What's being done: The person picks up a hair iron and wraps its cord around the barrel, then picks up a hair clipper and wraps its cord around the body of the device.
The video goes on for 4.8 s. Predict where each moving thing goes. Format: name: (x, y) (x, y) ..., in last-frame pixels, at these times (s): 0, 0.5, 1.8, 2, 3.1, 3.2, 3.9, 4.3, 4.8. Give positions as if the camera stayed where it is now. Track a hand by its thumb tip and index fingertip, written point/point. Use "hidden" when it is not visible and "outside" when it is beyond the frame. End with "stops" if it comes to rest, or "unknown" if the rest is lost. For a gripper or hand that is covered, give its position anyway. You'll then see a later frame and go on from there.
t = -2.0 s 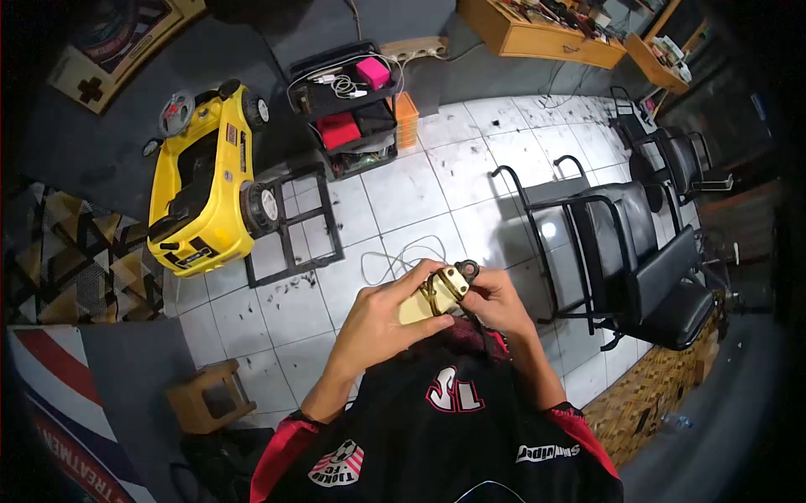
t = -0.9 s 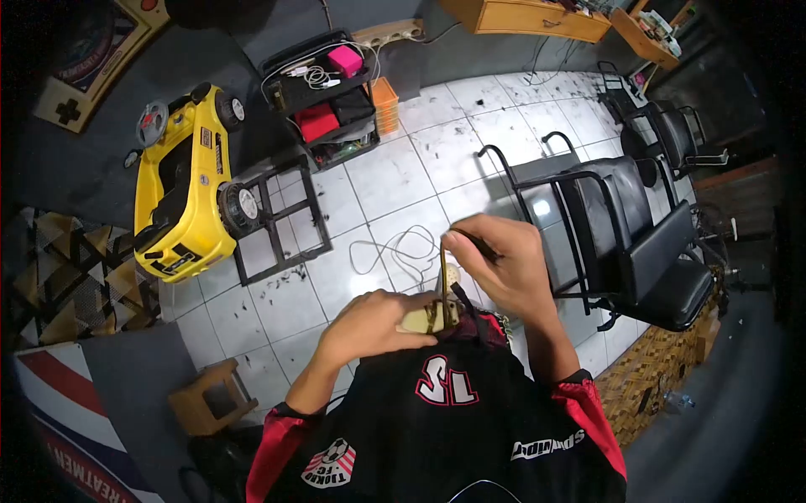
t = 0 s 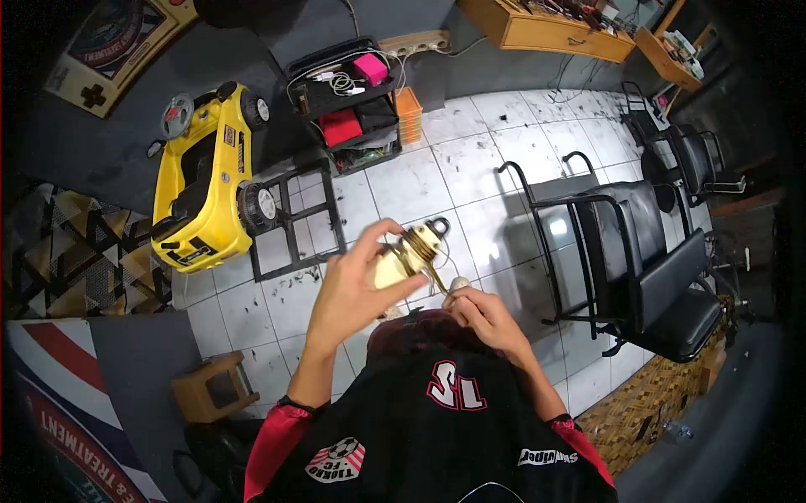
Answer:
cream hair clipper with cord: (403, 258) (365, 238) (444, 320) (424, 284) (395, 285) (379, 280) (351, 349) (356, 380) (390, 385)
left hand: (423, 280)/(400, 231) (384, 254)/(360, 217) (436, 337)/(442, 291) (422, 309)/(424, 258) (388, 309)/(380, 254) (375, 306)/(362, 258) (352, 366)/(358, 328) (344, 388)/(350, 361) (395, 405)/(388, 372)
right hand: (457, 301)/(451, 310) (493, 309)/(492, 304) (453, 303)/(453, 313) (453, 307)/(448, 313) (434, 308)/(434, 307) (433, 313)/(432, 313) (363, 358)/(366, 350) (354, 345)/(363, 341) (392, 326)/(431, 334)

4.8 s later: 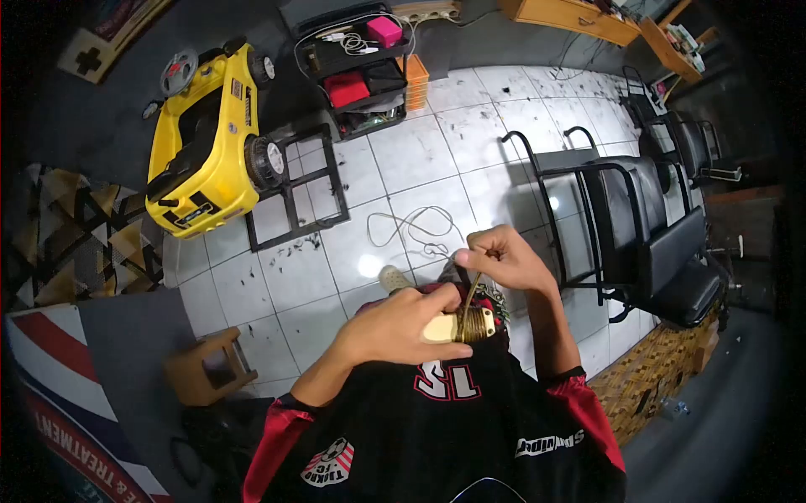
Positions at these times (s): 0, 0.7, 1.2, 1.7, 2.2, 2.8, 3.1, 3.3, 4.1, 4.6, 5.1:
cream hair clipper with cord: (453, 327) (564, 282) (589, 258) (574, 235) (540, 239) (397, 249) (331, 252) (313, 252) (460, 301) (482, 319) (447, 266)
left hand: (460, 350)/(451, 313) (570, 300)/(549, 277) (615, 282)/(602, 227) (594, 250)/(574, 216) (554, 257)/(522, 222) (433, 265)/(404, 233) (361, 268)/(342, 240) (339, 268)/(323, 237) (442, 326)/(449, 286) (462, 342)/(477, 302) (468, 292)/(451, 251)
right hand: (457, 257)/(494, 268) (571, 268)/(568, 257) (581, 255)/(578, 241) (579, 231)/(571, 246) (555, 234)/(544, 236) (501, 232)/(504, 225) (487, 246)/(491, 238) (485, 254)/(483, 241) (481, 243)/(473, 254) (477, 235)/(480, 236) (466, 296)/(463, 288)

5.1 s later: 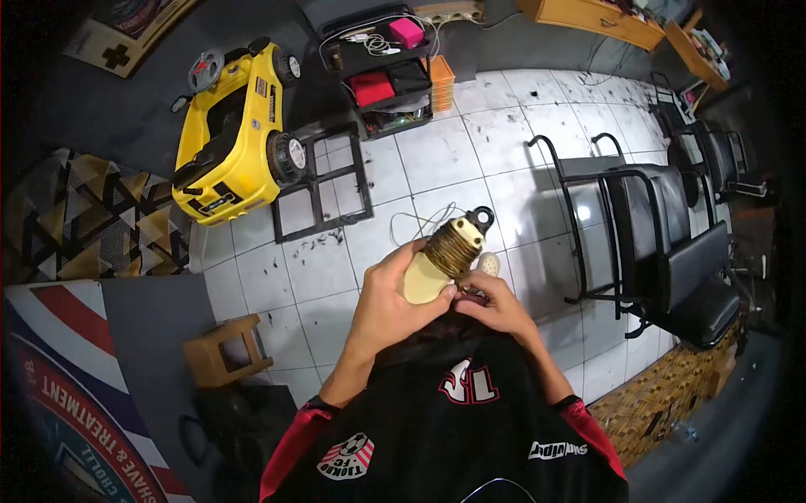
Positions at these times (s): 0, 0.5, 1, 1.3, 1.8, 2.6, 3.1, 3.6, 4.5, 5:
cream hair clipper with cord: (438, 262) (398, 248) (422, 260) (447, 310) (454, 320) (403, 253) (390, 245) (361, 232) (456, 311) (455, 307)
left hand: (451, 288)/(437, 246) (418, 276)/(397, 234) (429, 290)/(415, 264) (431, 330)/(435, 304) (437, 339)/(443, 294) (411, 287)/(392, 254) (404, 272)/(383, 245) (380, 260)/(359, 232) (449, 336)/(446, 297) (448, 330)/(445, 285)
right hand: (460, 294)/(458, 286) (489, 268)/(492, 265) (459, 306)/(459, 305) (453, 262)/(458, 264) (443, 257)/(451, 261) (455, 281)/(459, 275) (447, 284)/(447, 281) (467, 280)/(470, 275) (453, 267)/(458, 260) (457, 300)/(455, 299)

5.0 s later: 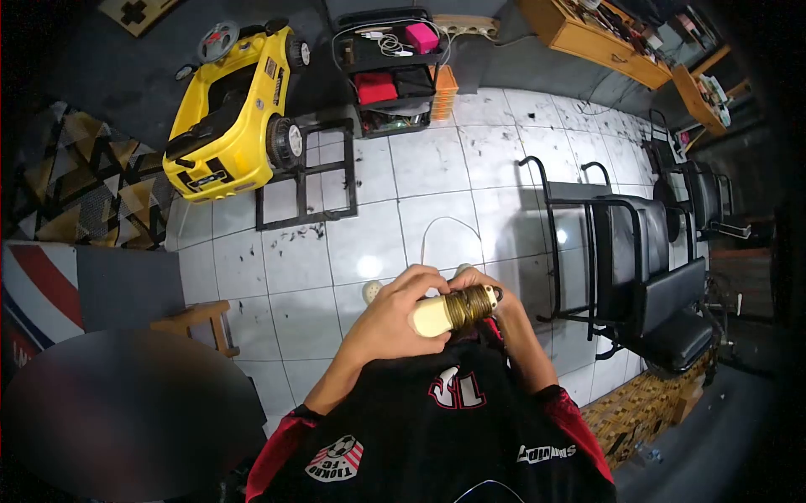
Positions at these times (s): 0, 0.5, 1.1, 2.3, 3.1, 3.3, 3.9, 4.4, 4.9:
cream hair clipper with cord: (448, 311) (426, 271) (438, 276) (299, 246) (353, 312) (364, 329) (365, 353) (343, 307) (384, 231)
left hand: (444, 332)/(446, 286) (429, 297)/(414, 254) (433, 314)/(427, 254) (316, 280)/(305, 249) (357, 335)/(354, 299) (350, 348)/(360, 314) (333, 372)/(354, 340) (326, 334)/(320, 288) (367, 268)/(354, 210)
right hand: (448, 305)/(445, 303) (444, 297)/(430, 279) (439, 289)/(433, 283) (450, 301)/(444, 286) (359, 310)/(359, 310) (369, 280)/(372, 277) (370, 303)/(378, 303) (339, 305)/(342, 274) (393, 247)/(386, 239)

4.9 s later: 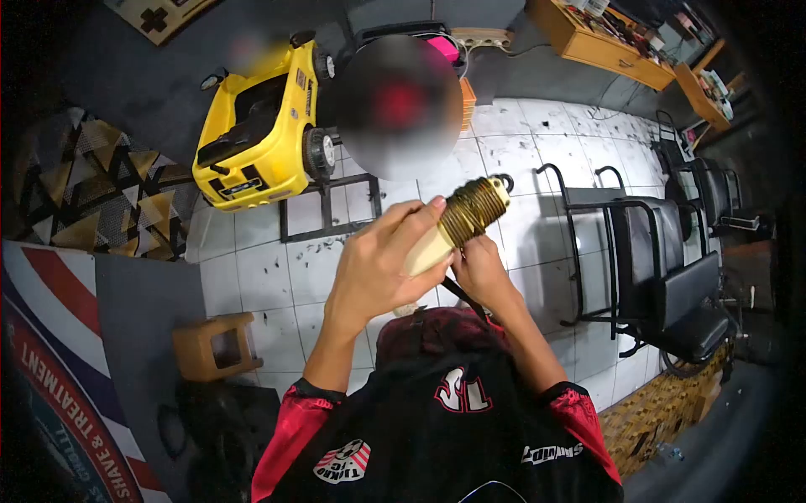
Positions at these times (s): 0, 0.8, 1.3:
cream hair clipper with cord: (451, 228) (532, 193) (477, 174)
left hand: (442, 259)/(437, 204) (544, 238)/(553, 169) (537, 252)/(511, 175)
right hand: (452, 244)/(445, 238) (499, 207)/(497, 183) (497, 236)/(497, 232)

